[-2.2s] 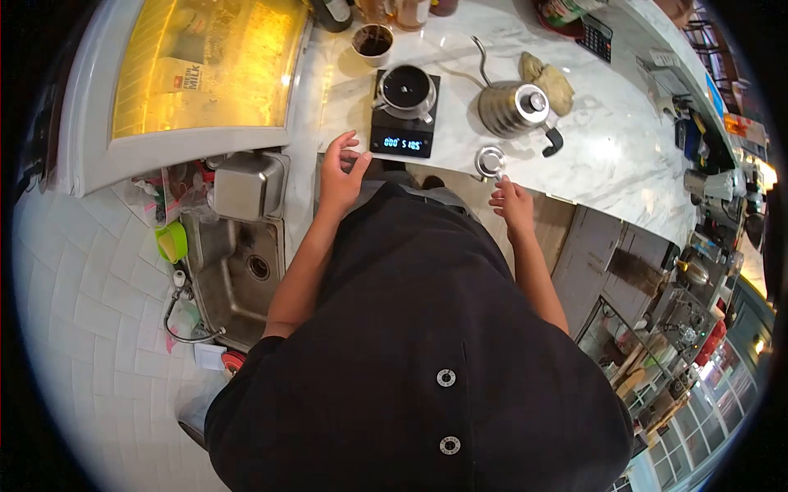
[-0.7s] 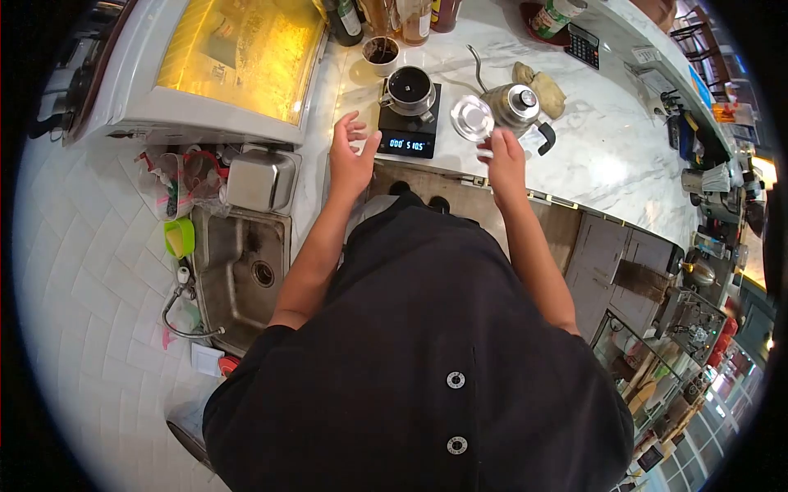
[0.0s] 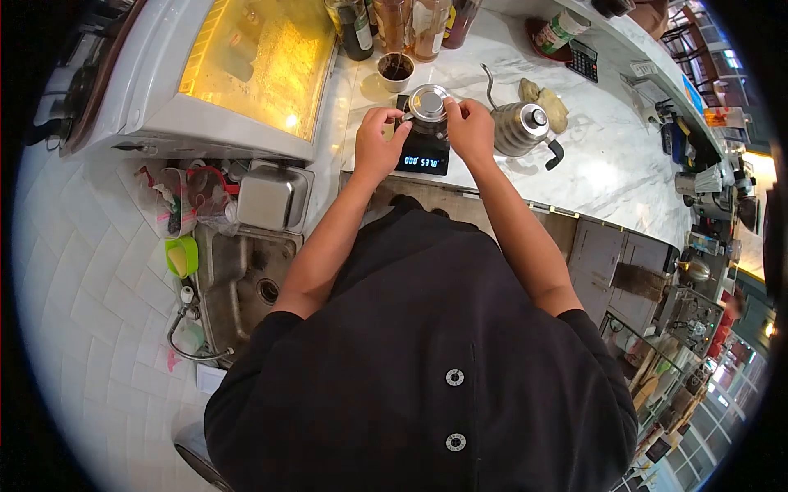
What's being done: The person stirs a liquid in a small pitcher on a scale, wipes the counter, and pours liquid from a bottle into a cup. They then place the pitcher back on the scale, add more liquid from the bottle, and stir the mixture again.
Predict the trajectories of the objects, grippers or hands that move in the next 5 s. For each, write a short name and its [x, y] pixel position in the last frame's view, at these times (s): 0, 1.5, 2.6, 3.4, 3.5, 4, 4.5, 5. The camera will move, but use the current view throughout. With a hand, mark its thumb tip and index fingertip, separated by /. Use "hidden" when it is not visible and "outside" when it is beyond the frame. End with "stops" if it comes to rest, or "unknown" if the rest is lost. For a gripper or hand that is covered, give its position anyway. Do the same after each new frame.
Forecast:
clear syrup bottle with red label: hidden hidden hidden [729, 136] [729, 136] [726, 138] [701, 169] [647, 231]
left hand: [409, 125]/[401, 116] [442, 162]/[437, 135] [647, 237]/[646, 229] [704, 150]/[697, 141] [707, 144]/[699, 136] [702, 145]/[693, 139] [683, 172]/[680, 173] [634, 228]/[629, 221]
right hand: [446, 101]/[453, 117] [526, 184]/[510, 188] [657, 271]/[649, 266] [737, 149]/[736, 146] [736, 138]/[739, 136] [728, 126]/[733, 126] [708, 188]/[710, 172] [653, 253]/[653, 219]

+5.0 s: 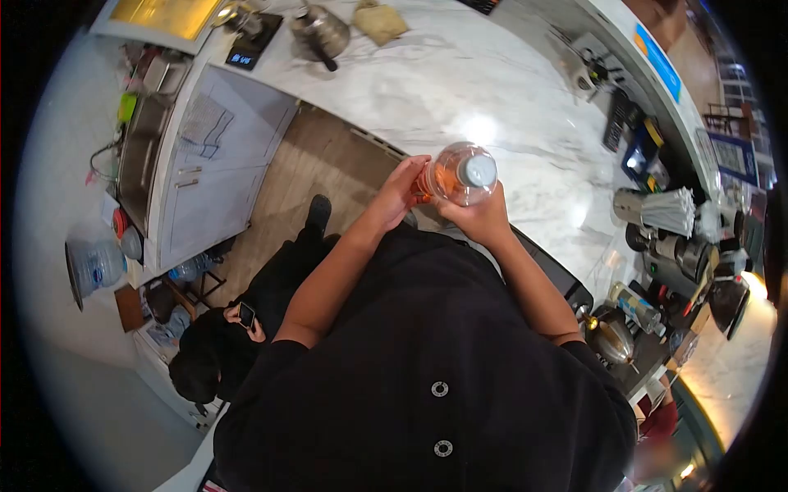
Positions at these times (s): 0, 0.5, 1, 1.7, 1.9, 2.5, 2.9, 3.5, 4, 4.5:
clear syrup bottle with red label: [453, 176] [347, 158] [279, 78] outside outside outside outside stops
left hand: [418, 158]/[433, 158] [311, 142]/[330, 140] [252, 80]/[270, 79] outside outside outside outside outside [200, 20]/[202, 13] [194, 30]/[194, 23]
right hand: [436, 206]/[458, 154] [317, 183]/[330, 129] [248, 103]/[261, 53] outside outside outside outside outside [246, 10]/[261, 1] [230, 18]/[239, 20]

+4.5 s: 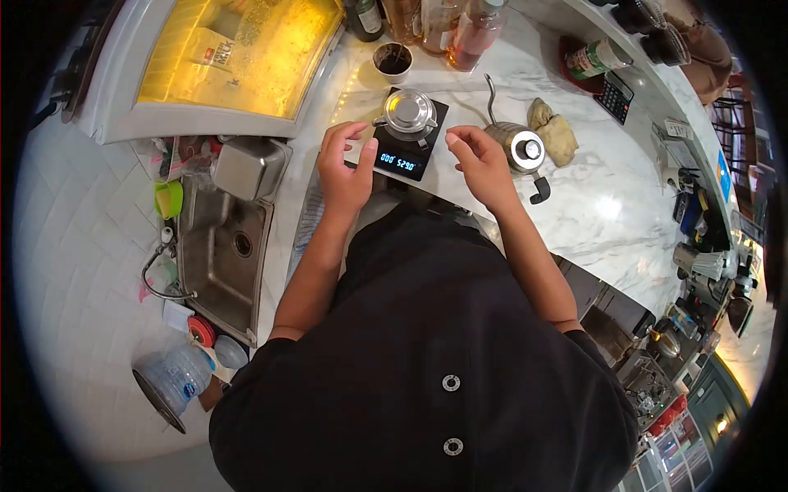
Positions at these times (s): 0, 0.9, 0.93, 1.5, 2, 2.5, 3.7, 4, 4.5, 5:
round metal lid: [408, 109] [408, 110] [408, 109] [456, 132] [451, 189] stops
yellowish cleaning cloth: [555, 133] [555, 133] [555, 133] [555, 133] [555, 133] [555, 133] [578, 168] [564, 215] [516, 204] [485, 195]
left hand: [374, 142]/[364, 125] [374, 128]/[373, 116] [374, 129]/[374, 117] [368, 138]/[365, 120] [372, 160]/[371, 139] [374, 164]/[372, 145] [362, 220]/[357, 208] [361, 182]/[356, 170] [352, 139]/[353, 128] [355, 136]/[356, 125]
right hand: [449, 140]/[448, 137] [436, 126]/[436, 129] [437, 125]/[437, 128] [481, 158]/[474, 155] [460, 208]/[455, 208] [462, 210]/[456, 211] [566, 181]/[580, 174] [550, 222]/[567, 219] [503, 218]/[522, 201] [483, 214]/[484, 191]

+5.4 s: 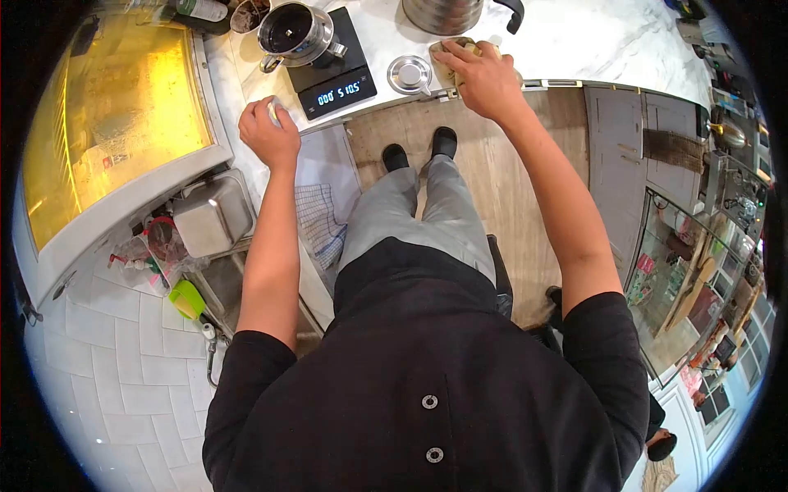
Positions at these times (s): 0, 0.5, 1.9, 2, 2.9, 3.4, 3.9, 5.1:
yellowish cleaning cloth: [456, 59] [483, 70] [464, 59] [459, 65] [534, 91] [462, 124] [623, 84] [456, 46]
left hand: [280, 107]/[270, 98] [281, 106]/[270, 97] [283, 105]/[270, 97] [283, 106]/[270, 97] [283, 106]/[270, 97] [284, 107]/[270, 97] [349, 159]/[331, 149] [344, 163]/[335, 156]
right hand: [472, 79]/[441, 52] [485, 85]/[477, 49] [471, 75]/[457, 47] [470, 85]/[451, 58] [528, 101]/[541, 76] [471, 140]/[470, 110] [626, 94]/[632, 78] [468, 67]/[442, 47]

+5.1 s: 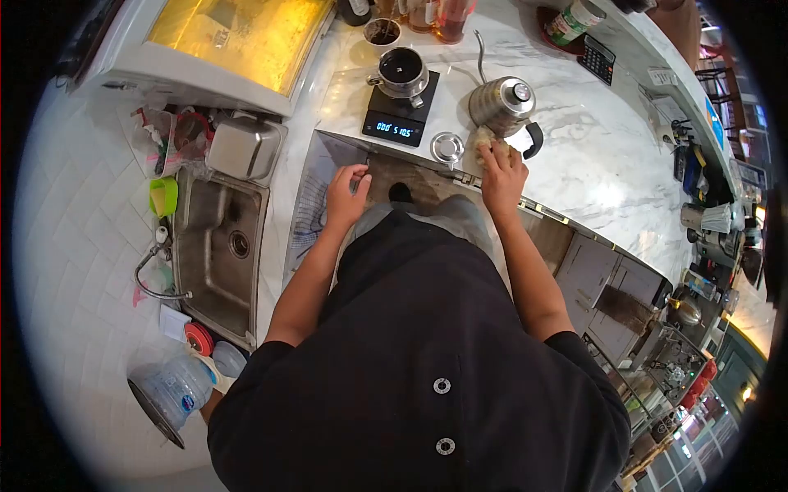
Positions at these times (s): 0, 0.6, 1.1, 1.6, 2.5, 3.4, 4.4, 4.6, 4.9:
yellowish cleaning cloth: [491, 148] [484, 151] [502, 157] [502, 157] [502, 157] [502, 157] [400, 77] [400, 81] [386, 92]
mug with steel coffee dripper: [401, 71] [401, 71] [403, 73] [405, 75] [329, 81] [321, 88] stops
left hand: [368, 178]/[365, 169] [360, 147]/[353, 134] [362, 87]/[359, 77] [370, 81]/[369, 77] [301, 96]/[301, 94] [305, 155]/[302, 148] [375, 140]/[365, 115] stops
right hand: [490, 166]/[482, 143] [483, 169]/[489, 140] [420, 104]/[419, 105] [418, 101]/[413, 110] [350, 100]/[347, 111] [460, 149]/[467, 135] [408, 95]/[404, 69] [404, 99]/[399, 74] [396, 109]/[385, 89]

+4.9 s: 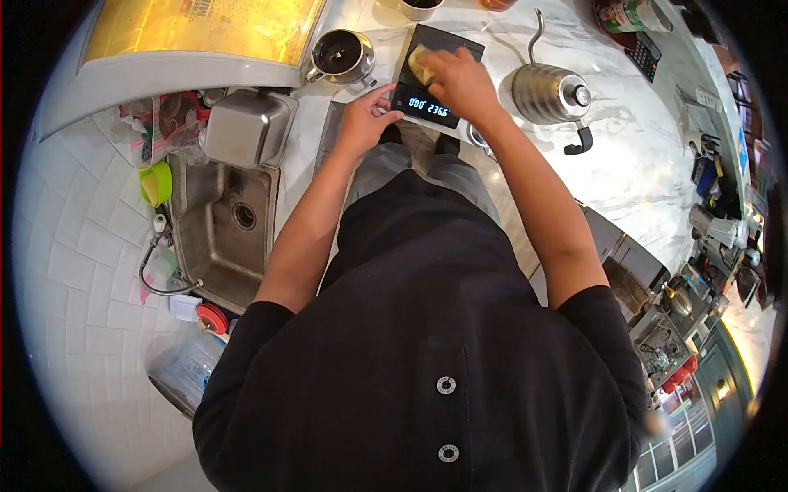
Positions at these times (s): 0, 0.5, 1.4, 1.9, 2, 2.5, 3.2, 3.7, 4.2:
yellowish cleaning cloth: [422, 64] [447, 41] [534, 150] stops
black digital scale: [436, 79] [436, 79] [436, 79] [440, 78] [442, 78] [447, 103] [598, 207] [616, 202] [638, 177]
left hand: [402, 117]/[395, 86] [401, 117]/[394, 87] [407, 114]/[395, 86] [420, 89]/[397, 74] [424, 90]/[400, 76] [405, 101]/[400, 96] [575, 205]/[567, 206] [605, 193]/[597, 189] [631, 171]/[625, 167]
right hand: [434, 86]/[423, 63] [454, 66]/[445, 41] [506, 157]/[535, 125] [468, 66]/[481, 62] [470, 69]/[477, 65] [490, 107]/[490, 96] [625, 217]/[624, 199] [634, 215]/[634, 202] [650, 187]/[649, 176]

